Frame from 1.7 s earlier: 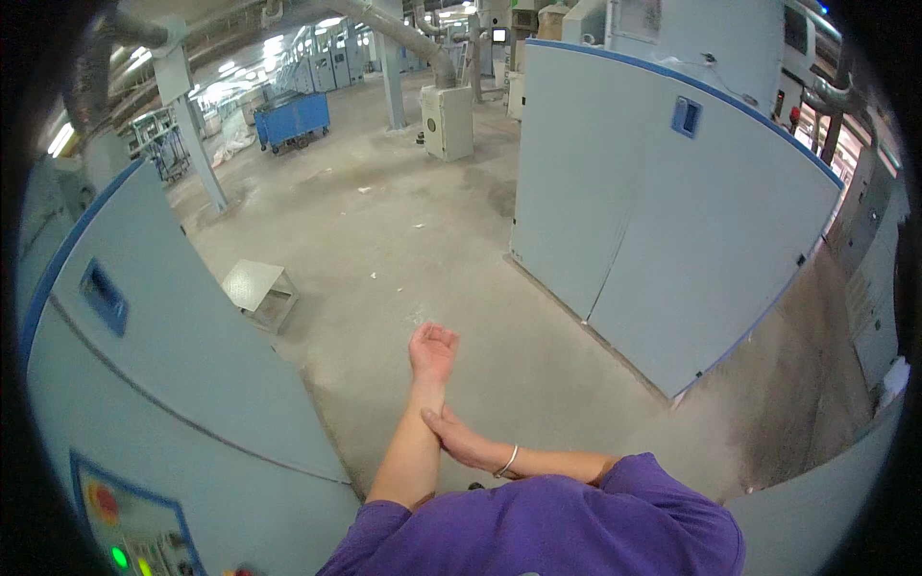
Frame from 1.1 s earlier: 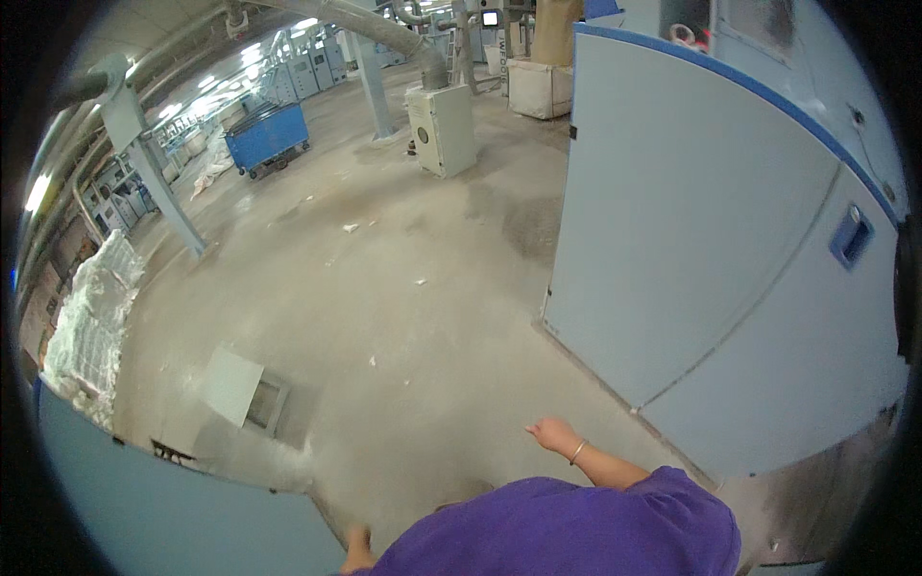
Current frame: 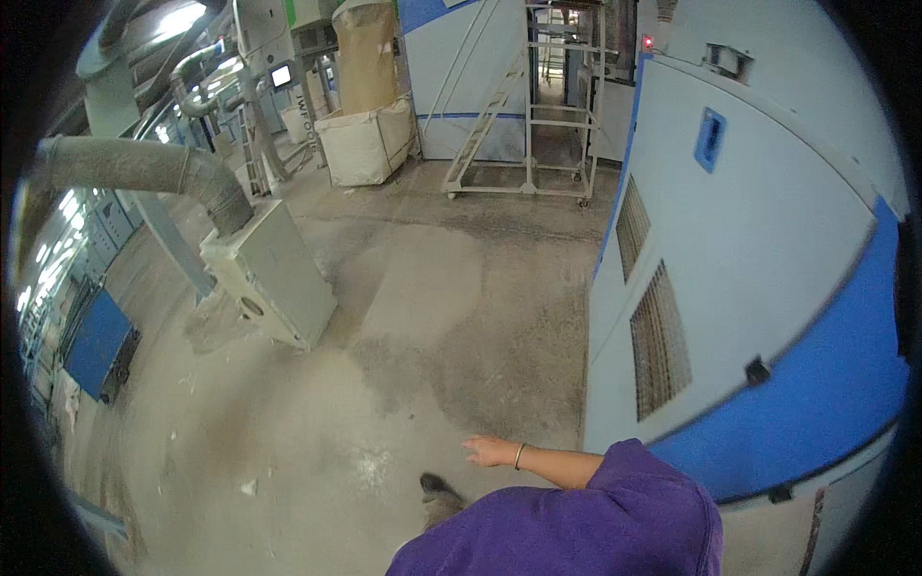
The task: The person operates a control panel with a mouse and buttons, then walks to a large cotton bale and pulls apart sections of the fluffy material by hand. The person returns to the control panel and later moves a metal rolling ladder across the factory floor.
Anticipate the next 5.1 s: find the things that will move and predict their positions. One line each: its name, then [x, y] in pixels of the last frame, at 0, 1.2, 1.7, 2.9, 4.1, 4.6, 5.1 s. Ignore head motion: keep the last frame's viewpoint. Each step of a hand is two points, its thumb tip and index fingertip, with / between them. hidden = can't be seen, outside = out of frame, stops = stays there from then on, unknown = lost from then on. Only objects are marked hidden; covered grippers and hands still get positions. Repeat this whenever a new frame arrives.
metal rolling step ladder: [521, 101] [521, 101] [521, 101] [493, 116] [493, 120] [517, 120] [552, 118]
left hand: [395, 570]/[391, 570] [338, 265]/[338, 270] [347, 186]/[346, 190] [368, 145]/[368, 147] [431, 93]/[432, 92] [459, 88]/[459, 87] [495, 84]/[495, 86]
right hand: [473, 457]/[469, 448] [396, 200]/[398, 203] [413, 134]/[421, 137] [427, 110]/[425, 113] [416, 116]/[418, 116] [441, 111]/[442, 111] [478, 104]/[479, 105]

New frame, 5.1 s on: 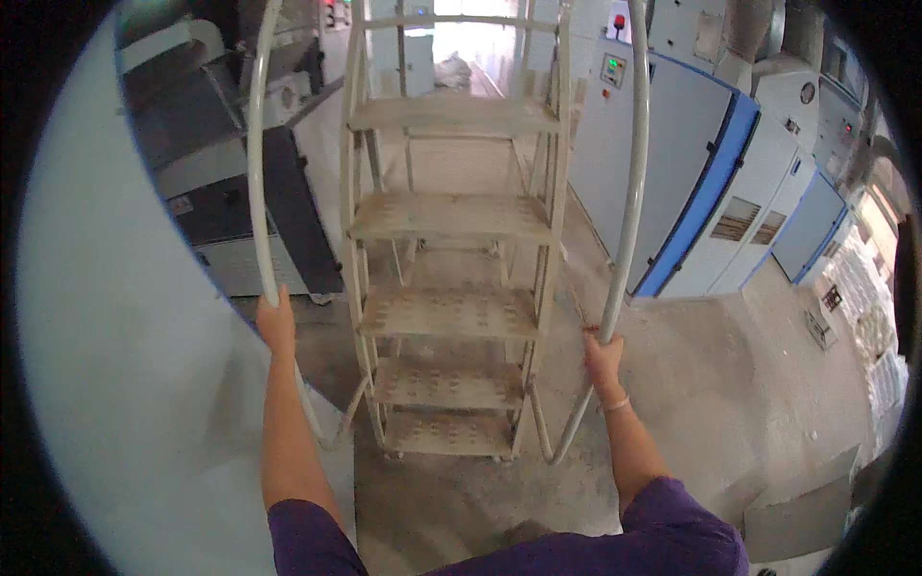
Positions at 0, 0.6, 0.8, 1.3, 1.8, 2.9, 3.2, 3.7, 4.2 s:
metal rolling step ladder: [452, 216] [456, 158] [450, 149] [446, 130] [449, 118] [470, 95] [471, 90] [480, 85] [490, 79]
left hand: [285, 285]/[277, 295] [337, 172]/[324, 173] [336, 155]/[325, 155] [348, 131]/[340, 129] [371, 112]/[362, 109] [419, 83]/[411, 83] [423, 80]/[416, 79] [436, 74]/[431, 73] [452, 69]/[448, 67]
right hand: [592, 331]/[588, 330] [551, 201]/[551, 199] [524, 181]/[524, 180] [491, 140]/[492, 140] [485, 121]/[486, 121] [491, 94]/[492, 96] [486, 89]/[488, 90] [491, 87]/[491, 87] [498, 79]/[499, 79]

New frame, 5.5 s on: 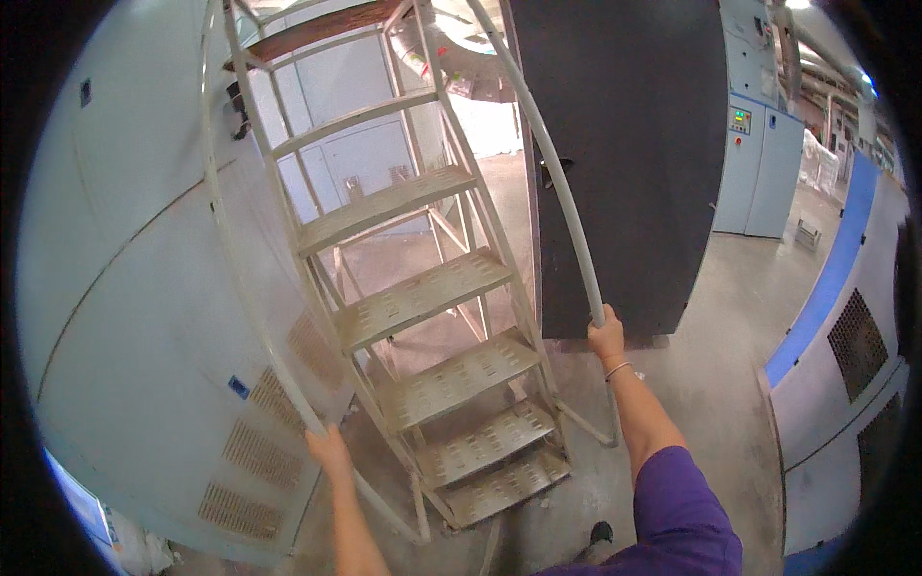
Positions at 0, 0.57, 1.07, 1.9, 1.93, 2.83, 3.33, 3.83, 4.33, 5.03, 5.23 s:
metal rolling step ladder: [422, 297] [474, 257] [475, 263] [449, 277] [443, 273] [501, 252] [548, 252] [562, 253] [557, 254] [543, 256] [548, 254]
left hand: [331, 427]/[318, 426] [406, 413]/[394, 413] [396, 418]/[386, 415] [368, 444]/[360, 443] [364, 445]/[357, 444] [470, 420]/[458, 425] [479, 420]/[464, 424] [481, 419]/[469, 419] [474, 426]/[449, 424] [458, 437]/[431, 448] [480, 428]/[461, 434]
right hand: [594, 323]/[600, 311] [607, 267]/[614, 251] [603, 272]/[610, 261] [616, 296]/[624, 292] [615, 297]/[623, 294] [630, 249]/[636, 237] [629, 246]/[633, 223] stops

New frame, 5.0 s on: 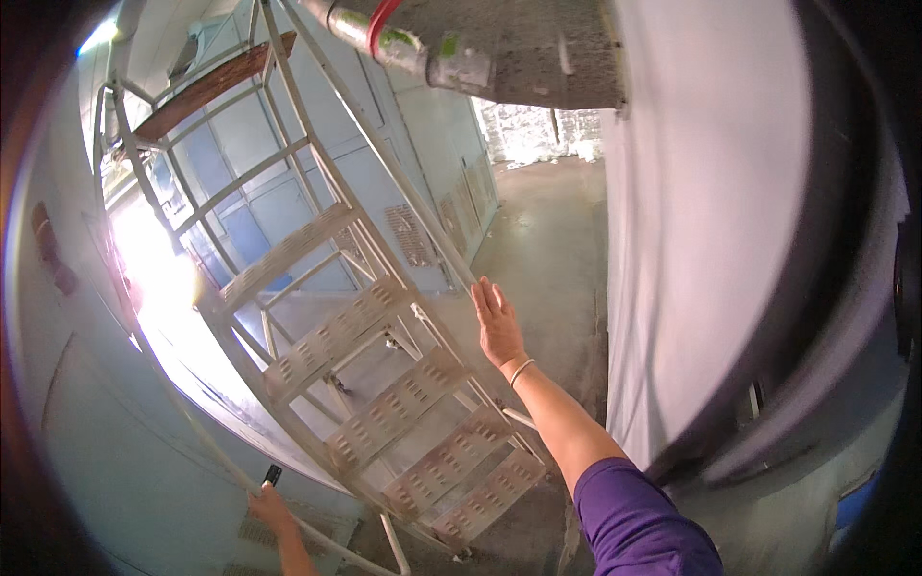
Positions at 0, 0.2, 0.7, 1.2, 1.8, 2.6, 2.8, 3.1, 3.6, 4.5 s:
metal rolling step ladder: [336, 336] [334, 336] [315, 332] [359, 340] [334, 314] [314, 333] [318, 329] [332, 313] [322, 320] [329, 324]
left hand: [263, 484]/[253, 485] [268, 484]/[262, 483] [275, 487]/[271, 487] [250, 519]/[240, 519] [272, 509]/[270, 520] [358, 470]/[348, 462] [371, 472]/[360, 470] [341, 453]/[336, 460] [330, 449]/[325, 454] [319, 461]/[321, 469]
right hand: [486, 316]/[476, 285] [487, 311]/[480, 283] [484, 284]/[486, 254] [473, 270]/[483, 240] [469, 270]/[479, 241] [443, 252]/[442, 245] [444, 256]/[443, 240] [430, 260]/[423, 240] [424, 266]/[414, 249] [423, 276]/[417, 253]

